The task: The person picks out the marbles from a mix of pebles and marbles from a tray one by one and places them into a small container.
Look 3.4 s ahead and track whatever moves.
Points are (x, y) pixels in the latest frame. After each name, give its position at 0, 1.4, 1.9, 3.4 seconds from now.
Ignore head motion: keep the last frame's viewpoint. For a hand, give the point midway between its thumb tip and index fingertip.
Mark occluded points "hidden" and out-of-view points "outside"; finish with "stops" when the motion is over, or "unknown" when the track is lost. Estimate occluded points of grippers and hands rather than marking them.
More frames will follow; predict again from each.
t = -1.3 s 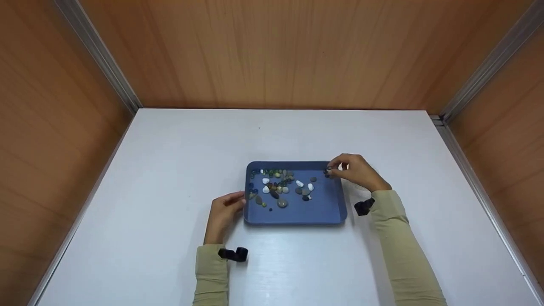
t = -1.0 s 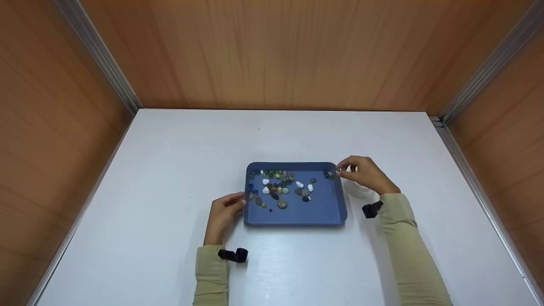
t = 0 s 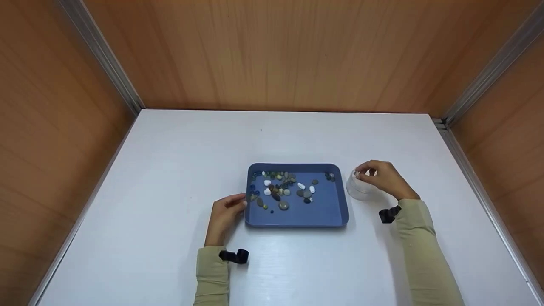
right hand: (352, 175) (348, 171) (333, 169) (296, 177)

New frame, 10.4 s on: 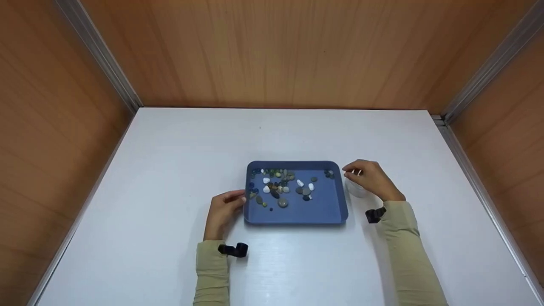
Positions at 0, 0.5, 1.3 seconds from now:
right hand: (341, 174) (325, 172) (300, 173)

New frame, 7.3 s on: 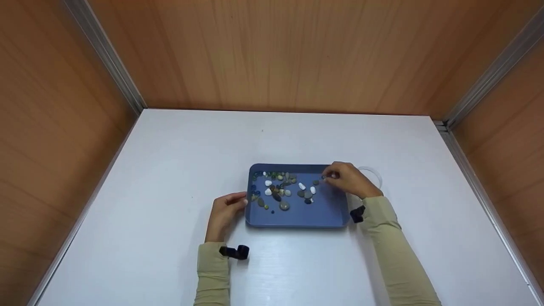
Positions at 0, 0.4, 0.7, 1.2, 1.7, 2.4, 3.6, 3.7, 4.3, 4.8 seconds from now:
dark green glass marble: (323, 178) (331, 176) (338, 175) (350, 175) (360, 174) (365, 175) hidden hidden hidden hidden
right hand: (320, 179) (328, 179) (335, 177) (345, 177) (356, 176) (361, 176) (359, 176) (359, 176) (354, 172) (345, 168)

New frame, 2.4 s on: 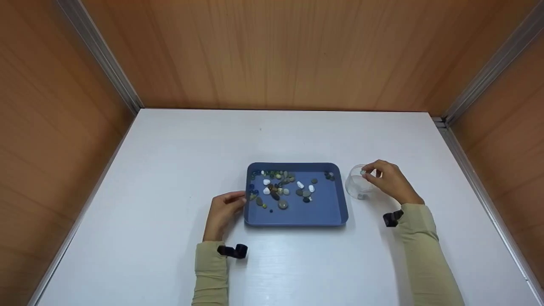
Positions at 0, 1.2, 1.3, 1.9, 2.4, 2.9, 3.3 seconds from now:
right hand: (359, 174) (357, 174) (357, 174) (353, 170) (343, 166) (326, 166) (313, 167)

